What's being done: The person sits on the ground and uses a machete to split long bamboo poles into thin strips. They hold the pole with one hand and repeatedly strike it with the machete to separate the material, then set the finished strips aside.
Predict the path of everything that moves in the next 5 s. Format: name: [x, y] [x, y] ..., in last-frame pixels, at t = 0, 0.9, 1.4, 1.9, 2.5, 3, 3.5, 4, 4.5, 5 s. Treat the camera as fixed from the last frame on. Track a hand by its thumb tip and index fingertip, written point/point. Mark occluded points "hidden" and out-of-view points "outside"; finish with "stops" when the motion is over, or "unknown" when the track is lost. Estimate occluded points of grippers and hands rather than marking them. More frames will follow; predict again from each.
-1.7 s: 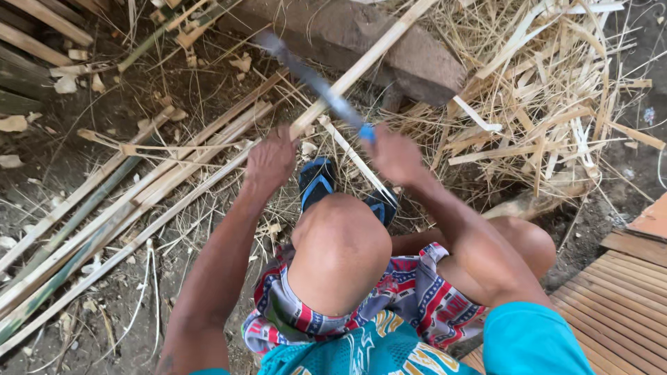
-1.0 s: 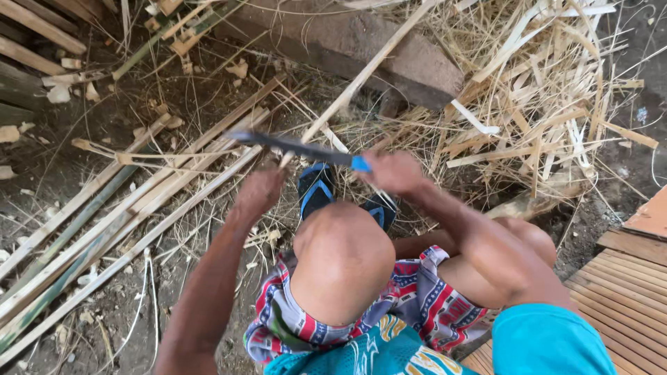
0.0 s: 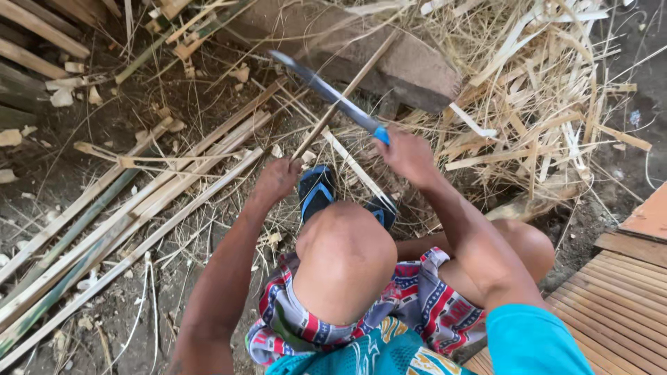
machete with blue handle: [336, 98] [324, 113] [350, 84] [321, 135] [299, 155] [438, 57] [304, 133] [430, 47] [307, 135] [358, 76]
long bamboo strip: [318, 129] [321, 124] [323, 127] [289, 164] [299, 149] [275, 176] [286, 158] [267, 172] [278, 167] [275, 175]
left hand: [299, 159]/[295, 169] [301, 149]/[298, 143] [326, 133]/[321, 141] [282, 179]/[277, 174] [290, 166]/[281, 165] [273, 183]/[261, 173] [290, 161]/[286, 167] [275, 173]/[267, 174] [279, 170]/[270, 165] [333, 128]/[321, 114]
right hand: [366, 148]/[381, 144] [380, 136]/[393, 132] [378, 133]/[392, 134] [382, 150]/[395, 154] [358, 166]/[374, 154] [445, 106]/[455, 115] [358, 160]/[373, 154] [431, 99]/[444, 109] [370, 155]/[376, 145] [381, 127]/[389, 134]

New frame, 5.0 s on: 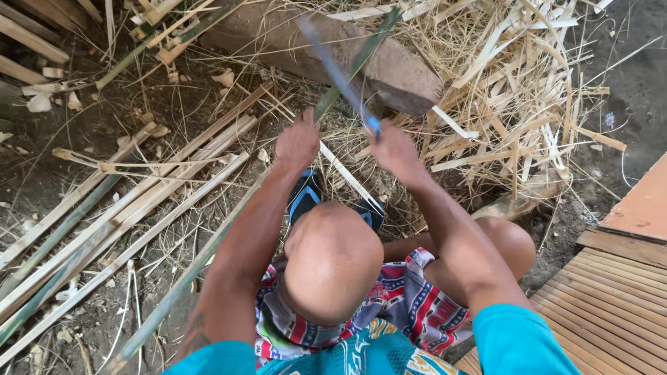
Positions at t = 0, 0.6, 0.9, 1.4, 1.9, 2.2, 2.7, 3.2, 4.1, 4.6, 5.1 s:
machete with blue handle: [342, 81] [369, 78] [318, 99] [449, 55] [304, 108] [427, 57] [295, 130] [366, 78] [315, 112] [294, 148] [377, 68]
long bamboo strip: [263, 181] [259, 192] [254, 181] [227, 202] [236, 200] [215, 202] [243, 201] [238, 210] [245, 201] [247, 201] [250, 190]
left hand: [319, 133]/[307, 119] [313, 136]/[308, 116] [285, 162]/[284, 159] [254, 182]/[245, 177] [273, 167]/[266, 180] [249, 180]/[238, 178] [279, 167]/[268, 167] [270, 182]/[259, 170] [276, 171]/[272, 175] [288, 163]/[274, 162] [311, 129]/[305, 130]
right hand: [366, 131]/[375, 137] [379, 119]/[391, 125] [354, 141]/[369, 138] [440, 99]/[451, 109] [352, 154]/[364, 151] [423, 103]/[436, 108] [341, 174]/[358, 168] [382, 133]/[395, 136] [354, 153]/[370, 152] [348, 166]/[362, 162] [394, 116]/[410, 119]

